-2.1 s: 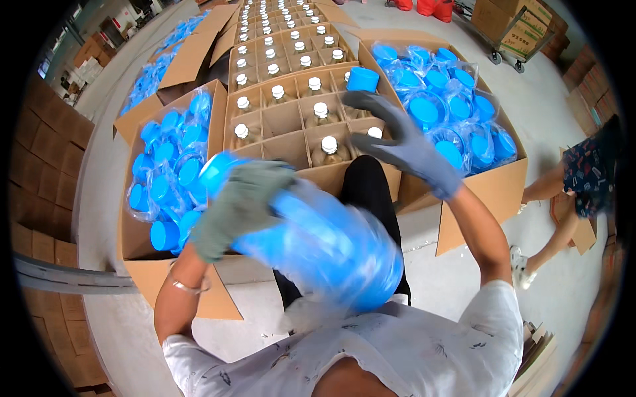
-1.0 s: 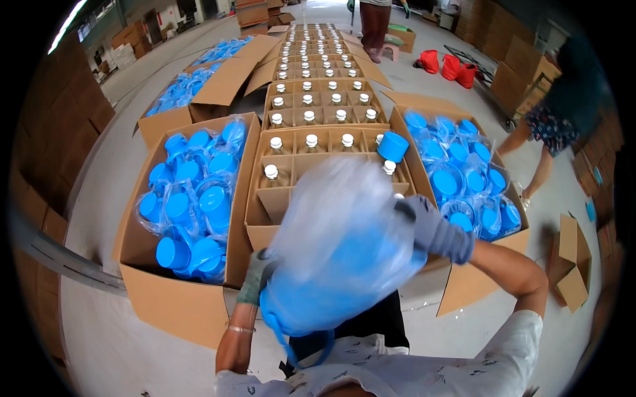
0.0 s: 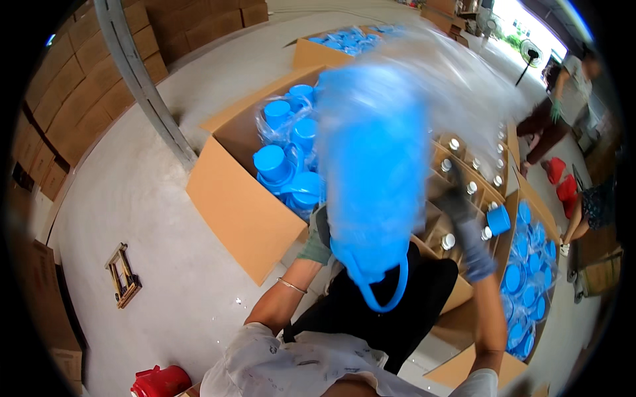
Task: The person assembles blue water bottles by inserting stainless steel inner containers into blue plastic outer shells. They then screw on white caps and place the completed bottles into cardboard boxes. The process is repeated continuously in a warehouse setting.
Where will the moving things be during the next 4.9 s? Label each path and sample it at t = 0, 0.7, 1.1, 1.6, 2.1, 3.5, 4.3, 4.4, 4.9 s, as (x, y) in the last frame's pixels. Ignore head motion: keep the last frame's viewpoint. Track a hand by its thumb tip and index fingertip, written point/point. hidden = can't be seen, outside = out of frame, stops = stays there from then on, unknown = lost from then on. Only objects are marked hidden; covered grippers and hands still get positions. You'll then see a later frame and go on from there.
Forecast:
blue thermos in clear plastic bag: (373, 179) (257, 115) (252, 129) (238, 133) (248, 143) stops
blue thermos shell in clear plastic bag: (280, 123) (280, 123) (280, 123) (280, 123) (280, 123) (425, 302) (401, 312) (424, 311) (431, 302)
blue cup cap: (277, 112) (277, 112) (277, 112) (277, 112) (277, 112) (453, 227) (471, 236) (459, 234) (462, 222)
blue thermos shoulder piece: hidden hidden hidden hidden hidden (435, 251) (425, 267) (439, 267) (448, 254)
left hand: (328, 203)/(343, 195) (305, 138)/(305, 133) (272, 123)/(284, 129) (237, 121)/(244, 120) (300, 108)/(289, 97) (454, 200)/(467, 174) (361, 275)/(368, 255) (338, 272)/(345, 260) (454, 213)/(456, 186)
right hand: (446, 210)/(450, 182) (279, 111)/(290, 75) (255, 99)/(250, 75) (353, 160)/(353, 146) (351, 156)/(347, 143) (465, 253)/(474, 220) (480, 247)/(482, 219) (470, 234)/(468, 215) (481, 215)/(471, 192)

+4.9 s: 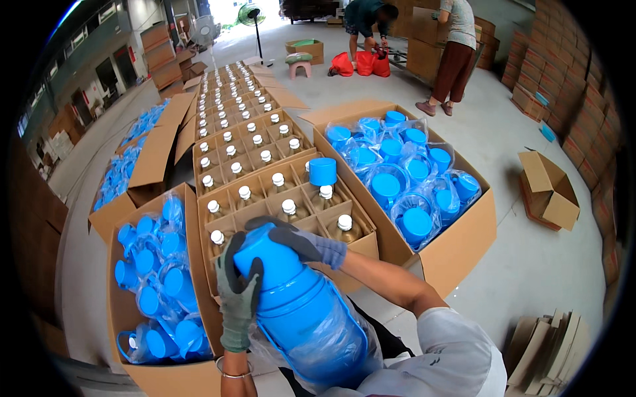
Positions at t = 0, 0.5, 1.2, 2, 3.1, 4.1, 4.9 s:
blue thermos shell in clear plastic bag: (318, 335) (303, 346) (300, 342) (320, 347) (310, 345) (305, 342) (305, 342)
blue cup cap: (266, 256) (105, 311) (129, 345) stops
blue thermos shoulder piece: (286, 290) (274, 287) (263, 284) (282, 295) (271, 291) (200, 303) (184, 314)
silver inner flask with white cap: (220, 242) (220, 242) (220, 242) (220, 242) (220, 242) (222, 245) (216, 178)
left hand: (250, 264)/(231, 239) (119, 306)/(100, 309) (172, 301)/(172, 289) (252, 279)/(253, 264) (263, 325)/(238, 299) (204, 310)/(218, 305) (195, 323)/(200, 312)
right hand: (265, 241)/(248, 223) (272, 232)/(258, 223) (277, 264)/(272, 251) (269, 271)/(257, 255) (246, 276)/(242, 262) (222, 249)/(217, 228) (228, 109)/(232, 89)

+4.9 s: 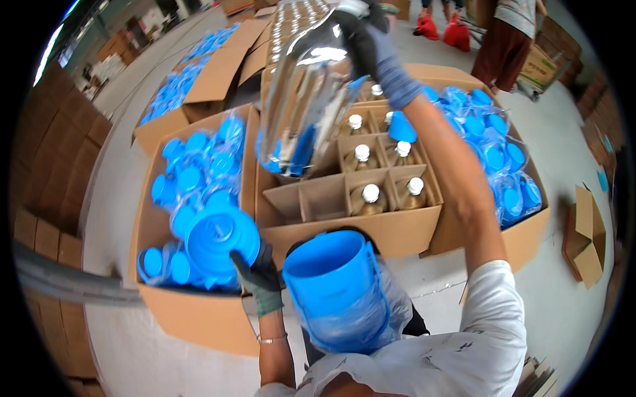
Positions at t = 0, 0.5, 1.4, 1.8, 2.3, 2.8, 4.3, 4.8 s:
blue thermos shell in clear plastic bag: (343, 296) (343, 296) (343, 296) (352, 299) (358, 301) (364, 331) (352, 308) (361, 299)
blue thermos shoulder piece: (223, 243) (224, 226) (328, 222) (331, 230) (340, 232) (360, 283) (339, 240) (373, 236)
silver inner flask with white cap: (306, 99) (331, 186) (338, 255) (343, 255) (351, 254) (362, 254) (329, 209) hidden
left hand: (233, 255)/(241, 243) (236, 243)/(239, 231) (303, 240)/(298, 210) (306, 243)/(306, 221) (331, 248)/(315, 221) (309, 247)/(342, 224) (309, 242)/(310, 225) (312, 265)/(321, 260)
right hand: (334, 29)/(341, 10) (308, 90)/(303, 85) (334, 198)/(331, 192) (333, 213)/(328, 194) (352, 205)/(327, 200) (386, 307)/(386, 237) (341, 232)/(332, 202) (360, 212)/(358, 198)

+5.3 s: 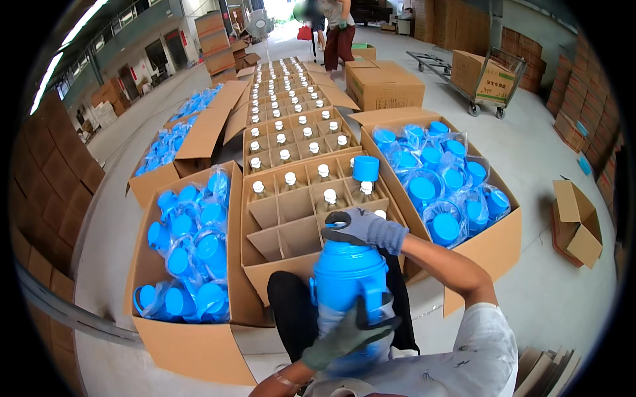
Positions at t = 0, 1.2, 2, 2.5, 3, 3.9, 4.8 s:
blue thermos shell in clear plastic bag: (353, 318) (337, 326) (353, 322) (349, 349) (321, 314) (335, 299) (187, 252)
blue thermos shoulder piece: (349, 258) (347, 254) (349, 264) (346, 310) (281, 262) (276, 323) (254, 310)
silver inner flask with white cap: hidden (349, 215) (348, 229) (347, 295) (263, 243) hidden hidden
left hand: (366, 321)/(364, 296) (313, 312)/(320, 294) (350, 339)/(344, 305) (329, 370)/(343, 352) (320, 315)/(331, 309) (268, 303)/(264, 305) (204, 298)/(202, 285)
right hand: (330, 236)/(325, 222) (337, 235)/(325, 220) (339, 250)/(322, 226) (363, 341)/(321, 246) (336, 271)/(329, 220) (382, 266)/(372, 252) (261, 271)/(245, 241)

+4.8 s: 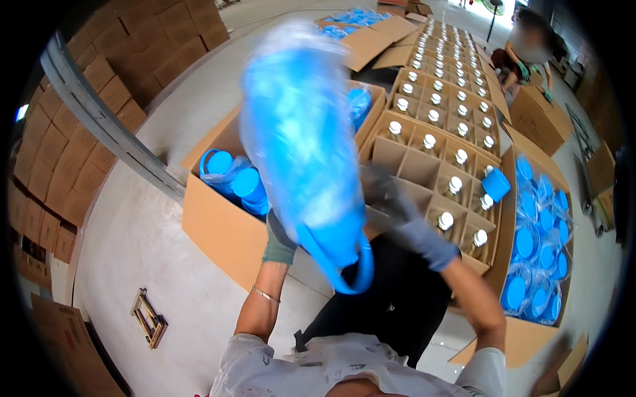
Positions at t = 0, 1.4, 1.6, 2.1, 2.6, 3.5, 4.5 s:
blue thermos shell in clear plastic bag: (303, 149) (259, 156) stops
blue thermos shoulder piece: (328, 243) (254, 144) stops
blue thermos shell in clear plastic bag: hidden (272, 166) (267, 147) (391, 166) (399, 285) (387, 299) (386, 292)
blue cup cap: hidden (267, 155) (254, 115) (407, 60) (437, 221) (404, 202) (247, 134)
blue thermos shoulder piece: hidden hidden hidden (398, 126) (419, 255) (401, 245) (406, 228)
left hand: (289, 202)/(293, 188) (291, 152)/(281, 132) (263, 114)/(256, 97) unknown
right hand: (375, 218)/(378, 180) (360, 226)/(360, 218) (358, 230)/(359, 220) (415, 189)/(430, 117) (434, 314)/(459, 246) (434, 216)/(440, 197) (423, 221)/(423, 203)

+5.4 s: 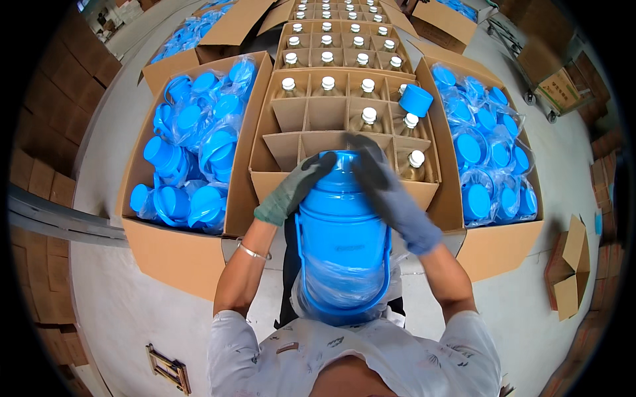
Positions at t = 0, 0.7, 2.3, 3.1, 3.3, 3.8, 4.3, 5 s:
blue thermos shell in clear plastic bag: (343, 266) (333, 265) (324, 254) (324, 254) (324, 254) (324, 254) (324, 254) (336, 259)
blue thermos shoulder piece: (338, 184) (326, 182) (271, 136) (238, 148) (237, 153) (228, 156) (299, 134) (331, 176)
silver inner flask with white cap: (289, 90) (289, 90) (289, 90) (285, 74) (298, 33) (327, 121) (326, 184) hidden
left hand: (324, 164)/(327, 150) (288, 179)/(288, 158) (280, 138)/(240, 113) (244, 154)/(254, 153) (244, 162)/(256, 154) (237, 171)/(249, 160) (282, 157)/(281, 145) (312, 193)/(304, 159)
right hand: (364, 176)/(360, 147) (339, 149)/(340, 126) (265, 128)/(256, 119) (284, 59)/(292, 37) outside (327, 29)/(324, 30) (349, 116)/(344, 102) (345, 153)/(330, 141)

